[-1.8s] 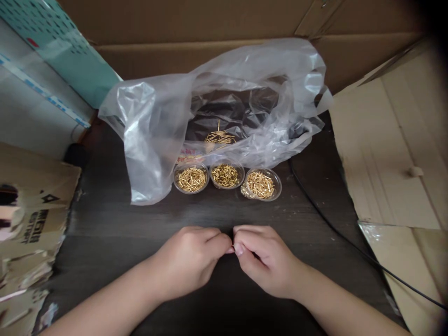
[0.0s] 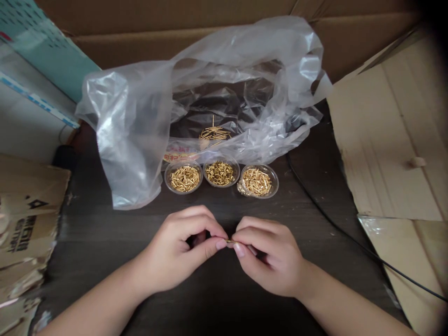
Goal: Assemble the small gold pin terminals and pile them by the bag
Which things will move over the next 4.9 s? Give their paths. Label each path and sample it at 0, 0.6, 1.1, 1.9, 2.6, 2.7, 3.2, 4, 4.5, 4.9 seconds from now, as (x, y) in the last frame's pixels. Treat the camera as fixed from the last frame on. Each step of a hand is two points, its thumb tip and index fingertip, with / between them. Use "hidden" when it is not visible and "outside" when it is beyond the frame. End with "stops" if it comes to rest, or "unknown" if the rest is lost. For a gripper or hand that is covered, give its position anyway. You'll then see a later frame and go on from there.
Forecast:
gold pin terminal: (230, 242) (228, 253) (228, 252) (229, 249) (226, 254) (226, 255) (224, 258) (230, 243) stops
left hand: (224, 240)/(226, 243) (230, 255)/(225, 256) (228, 253)/(227, 256) (217, 247)/(224, 258) (222, 249)/(209, 267) (220, 256)/(211, 270) (214, 264)/(206, 274) (222, 246)/(230, 252) (219, 236)/(230, 236) (222, 246)/(231, 249)
right hand: (234, 242)/(235, 253) (230, 251)/(244, 275) (230, 250)/(248, 271) (231, 250)/(250, 269) (232, 250)/(237, 260) (236, 255)/(241, 267) (235, 263)/(241, 279) (235, 243)/(232, 246) (233, 237)/(236, 247) (228, 241)/(240, 253)

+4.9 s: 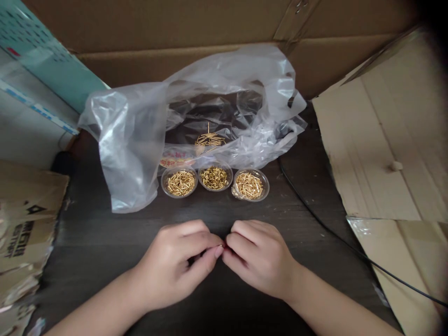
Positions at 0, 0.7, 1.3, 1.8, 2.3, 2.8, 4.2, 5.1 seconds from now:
gold pin terminal: (224, 245) (234, 234) (224, 243) (227, 249) (224, 252) stops
left hand: (217, 249)/(225, 251) (216, 242)/(225, 254) (214, 241)/(217, 257) (211, 257)/(210, 267) (212, 256)/(209, 269) (211, 255)/(206, 269) (205, 256)/(210, 269) (216, 246)/(219, 263)
right hand: (223, 243)/(234, 256) (237, 236)/(228, 241) (230, 245)/(224, 253) (233, 249)/(244, 267) (230, 253)/(245, 265) (232, 253)/(243, 267) (235, 259)/(246, 265) (230, 253)/(238, 269)

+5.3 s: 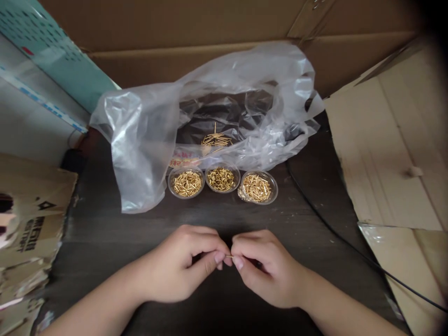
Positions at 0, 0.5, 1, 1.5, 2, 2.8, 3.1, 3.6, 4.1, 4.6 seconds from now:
gold pin terminal: (230, 256) (229, 264) (228, 264) (228, 259) (226, 245) (217, 234) (218, 239) (216, 236) (225, 246) (223, 242)
left hand: (223, 253)/(230, 270) (228, 263)/(227, 281) (228, 262)/(224, 281) (227, 255)/(223, 273) (223, 245)/(230, 246) (218, 230)/(217, 231) (220, 235)/(217, 241) (217, 237)/(211, 245) (222, 247)/(221, 250) (216, 244)/(220, 245)
right hand: (235, 257)/(243, 276) (234, 265)/(249, 284) (233, 265)/(248, 279) (230, 258)/(238, 277) (222, 249)/(230, 271) (190, 178)/(188, 184) (191, 177)/(185, 185) (212, 206)/(204, 211) (240, 241)/(235, 247) (240, 240)/(227, 236)

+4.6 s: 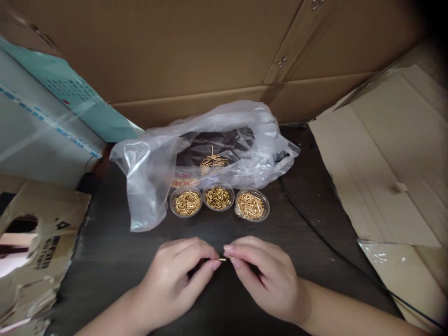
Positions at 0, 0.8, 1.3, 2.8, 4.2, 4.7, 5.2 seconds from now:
gold pin terminal: (222, 259) (225, 262) (226, 264) (229, 268) (227, 266) (227, 263) (227, 261)
small gold tube: hidden (226, 258) (229, 263) (233, 266) (230, 266) (230, 263) (231, 260)
left hand: (216, 262)/(219, 263) (218, 261)/(220, 267) (226, 262)/(222, 278) (222, 270)/(226, 283) (218, 266)/(223, 278) (219, 265)/(221, 277) (219, 261)/(220, 267)
right hand: (237, 258)/(224, 253) (229, 262)/(226, 260) (233, 267)/(233, 283) (238, 266)/(240, 284) (240, 274)/(250, 282) (235, 267)/(243, 279) (234, 258)/(233, 269)

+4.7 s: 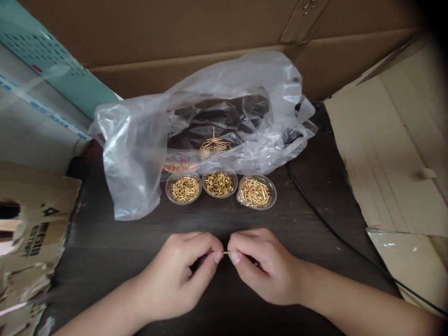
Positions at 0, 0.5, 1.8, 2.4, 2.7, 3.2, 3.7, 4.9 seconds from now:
left hand: (217, 253)/(220, 266) (217, 250)/(218, 256) (211, 240)/(215, 244) (211, 239)/(214, 244) (209, 237)/(213, 242) (209, 245)/(209, 251) (208, 252)/(211, 261) (210, 244)/(222, 246)
right hand: (234, 256)/(242, 268) (234, 247)/(233, 258) (215, 164)/(213, 167) (217, 184)/(216, 194) (208, 186)/(215, 187) (210, 238)/(217, 251) (229, 228)/(231, 234) (235, 241)/(215, 234)

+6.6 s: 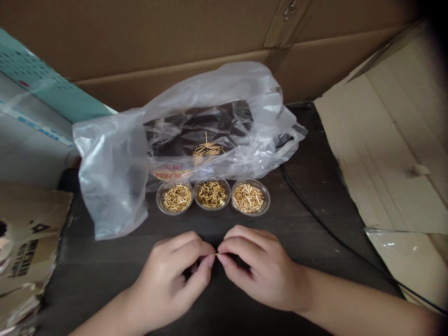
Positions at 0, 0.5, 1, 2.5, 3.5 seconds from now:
short gold sleeve: (214, 254) (217, 257) (221, 258) (220, 262) (219, 261)
left hand: (209, 256)/(217, 261) (211, 257)/(220, 262) (218, 257)/(223, 270) (213, 263)/(223, 270) (219, 256)/(221, 272)
right hand: (223, 255)/(220, 259) (226, 256)/(233, 272) (232, 256)/(223, 258) (231, 264)/(241, 281) (230, 259)/(228, 270)

